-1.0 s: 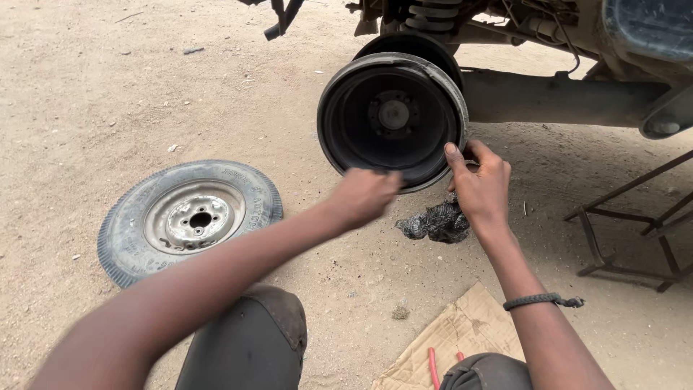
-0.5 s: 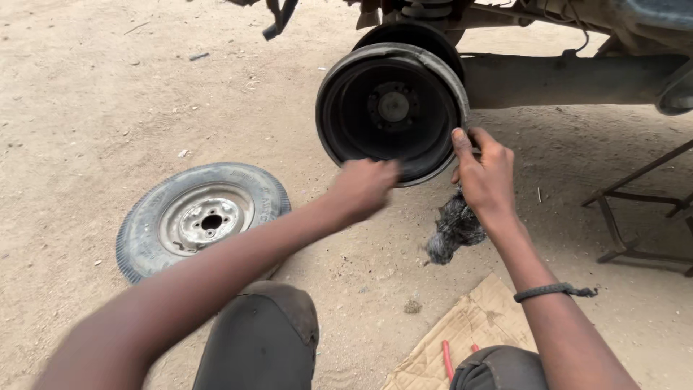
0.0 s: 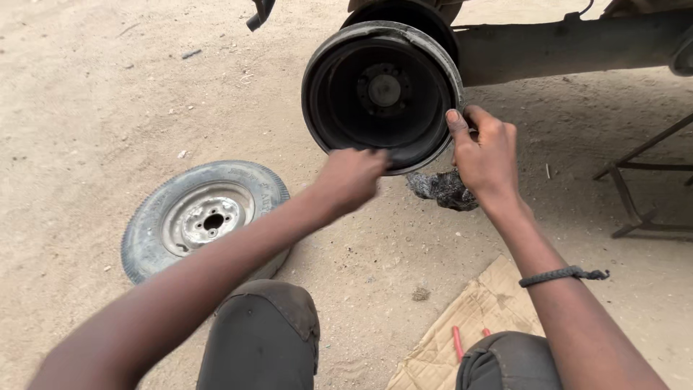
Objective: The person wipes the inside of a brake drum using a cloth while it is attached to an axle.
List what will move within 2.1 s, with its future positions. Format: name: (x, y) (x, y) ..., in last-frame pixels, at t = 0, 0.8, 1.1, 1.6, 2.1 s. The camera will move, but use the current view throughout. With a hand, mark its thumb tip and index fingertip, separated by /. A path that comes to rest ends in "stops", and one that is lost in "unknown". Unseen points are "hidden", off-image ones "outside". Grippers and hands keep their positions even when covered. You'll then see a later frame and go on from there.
dark crumpled rag: (444, 190) (439, 190) (454, 204) stops
left hand: (366, 168)/(374, 162) (363, 160)/(369, 167) (325, 146)/(323, 143) (319, 145)/(336, 126) (311, 156)/(321, 133)
right hand: (447, 109)/(453, 113) (439, 101)/(444, 108) (440, 107)/(451, 106) (441, 103)/(444, 109) (438, 99)/(447, 99)

